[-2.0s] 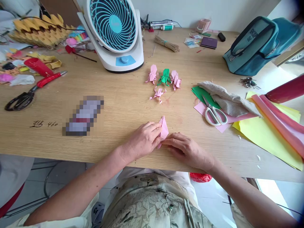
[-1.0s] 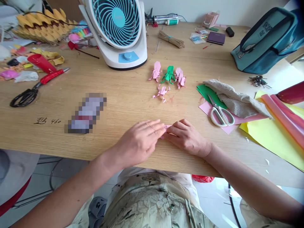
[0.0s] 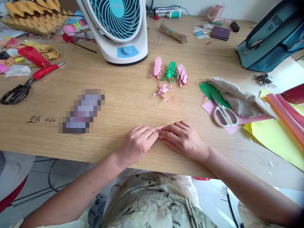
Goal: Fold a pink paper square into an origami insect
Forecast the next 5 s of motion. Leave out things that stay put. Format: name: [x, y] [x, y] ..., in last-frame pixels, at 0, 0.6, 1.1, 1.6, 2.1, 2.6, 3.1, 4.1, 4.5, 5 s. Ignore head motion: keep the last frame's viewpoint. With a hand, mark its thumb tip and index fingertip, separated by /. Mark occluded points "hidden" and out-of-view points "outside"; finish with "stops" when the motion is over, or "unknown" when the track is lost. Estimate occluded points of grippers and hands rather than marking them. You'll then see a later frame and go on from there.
pink folded origami paper: [160, 130] [160, 132] [163, 131] [161, 133] [160, 133] [156, 132] [155, 133] [154, 133] [155, 133] [158, 132]
left hand: [156, 136]/[160, 134] [157, 137]/[160, 135] [161, 137]/[162, 135] [159, 139]/[162, 137] [160, 138]/[161, 137] [150, 135]/[153, 135] [147, 134]/[149, 136] [148, 134]/[149, 134] [149, 134]/[150, 135] [153, 134]/[153, 135]
right hand: [164, 138]/[160, 135] [163, 137]/[163, 137] [169, 137]/[168, 138] [167, 137]/[160, 137] [166, 140]/[160, 138] [163, 137]/[162, 139] [163, 137]/[163, 140] [163, 136]/[161, 137] [162, 136]/[161, 137] [166, 136]/[165, 138]

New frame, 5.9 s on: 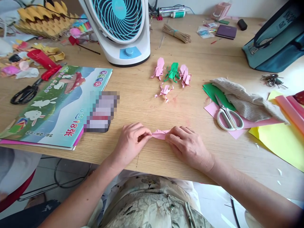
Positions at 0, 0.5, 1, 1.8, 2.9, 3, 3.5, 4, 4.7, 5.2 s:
left hand: [150, 135]/[150, 138] [151, 137]/[153, 138] [153, 136]/[153, 138] [150, 136]/[153, 138] [148, 134]/[148, 137] [147, 134]/[148, 137] [149, 143]/[159, 136] [151, 146]/[158, 137] [146, 138]/[152, 135] [151, 135]/[151, 137]

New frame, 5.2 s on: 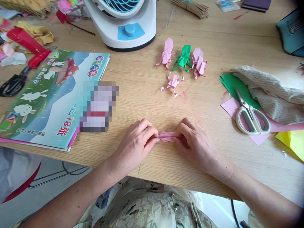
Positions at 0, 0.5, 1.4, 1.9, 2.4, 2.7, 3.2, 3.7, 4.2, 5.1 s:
pink folded origami paper: [166, 136] [166, 136] [165, 137] [168, 136] [168, 136] [172, 136] [175, 137] [172, 136] [169, 136] [166, 136]
left hand: [156, 137]/[156, 139] [153, 135]/[155, 140] [152, 138]/[160, 133] [156, 150]/[168, 138] [159, 150]/[169, 137] [161, 151]/[170, 139] [161, 152]/[170, 138] [167, 157]/[170, 137] [173, 167]/[168, 136] [172, 164]/[162, 132]
right hand: [177, 137]/[180, 141] [177, 137]/[181, 141] [178, 137]/[180, 142] [178, 136]/[180, 142] [177, 136]/[181, 142] [177, 136]/[180, 140] [183, 137]/[178, 137] [182, 143]/[171, 139] [180, 151]/[173, 141] [182, 151]/[175, 143]

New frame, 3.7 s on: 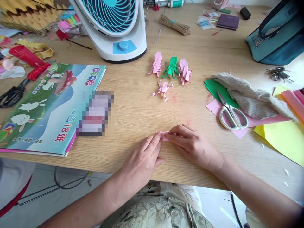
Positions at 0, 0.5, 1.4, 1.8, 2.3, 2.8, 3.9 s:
pink folded origami paper: [164, 136] [162, 136] [159, 136] [159, 136] [157, 136] [159, 136] [173, 129]
left hand: [161, 156]/[163, 137] [166, 164]/[161, 136] [166, 162]/[155, 133] [161, 157]/[152, 133] [162, 154]/[152, 129] [164, 156]/[158, 131] [167, 129]/[168, 125]
right hand: [173, 141]/[164, 138] [173, 149]/[166, 140] [174, 149]/[168, 142] [175, 149]/[166, 141] [173, 148]/[166, 141] [174, 148]/[165, 141] [176, 132]/[171, 128]

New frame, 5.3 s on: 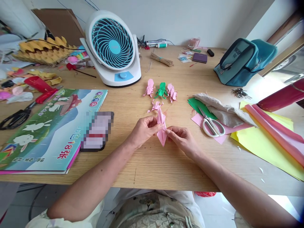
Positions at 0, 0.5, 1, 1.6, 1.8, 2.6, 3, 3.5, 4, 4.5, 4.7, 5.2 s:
pink folded origami paper: [161, 127] [163, 128] [150, 116] [155, 120] [157, 122] [167, 143] [167, 141] [168, 137] [166, 136] [168, 134] [167, 135] [169, 127]
left hand: [167, 126]/[162, 128] [168, 127]/[161, 130] [155, 114]/[148, 120] [161, 119]/[154, 123] [163, 122]/[156, 125] [171, 141]/[163, 142] [171, 140]/[162, 141] [173, 136]/[169, 137] [171, 137]/[165, 140] [174, 140]/[170, 140] [173, 137]/[170, 137] [170, 133]/[165, 138]
right hand: [165, 130]/[166, 140] [164, 131]/[168, 142] [159, 143]/[165, 150] [169, 132]/[171, 142] [170, 130]/[173, 141] [170, 131]/[171, 132] [171, 129]/[176, 132] [171, 132]/[173, 133] [171, 135]/[173, 135] [171, 133]/[172, 133] stops

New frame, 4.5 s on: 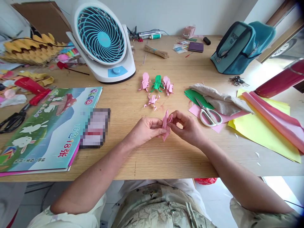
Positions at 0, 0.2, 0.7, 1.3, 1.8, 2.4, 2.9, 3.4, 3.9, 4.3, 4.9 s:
pink folded origami paper: [165, 126] [164, 127] [165, 120] [164, 123] [160, 125] [161, 127] [164, 124] [164, 126] [162, 120] stops
left hand: [171, 132]/[167, 132] [170, 129]/[167, 130] [167, 126]/[162, 131] [168, 127]/[165, 131] [166, 126]/[162, 132] [168, 128]/[160, 134] [166, 127]/[166, 132] [171, 127]/[165, 135] [166, 122]/[163, 125] [166, 123]/[164, 127] [165, 122]/[165, 121]
right hand: [168, 125]/[169, 125] [167, 125]/[169, 125] [167, 124]/[169, 125] [169, 124]/[170, 125] [167, 123]/[168, 124] [169, 125]/[168, 128] [170, 127]/[165, 129] [172, 132]/[164, 134] [169, 123]/[168, 126] [167, 124]/[168, 127] [170, 122]/[168, 124]

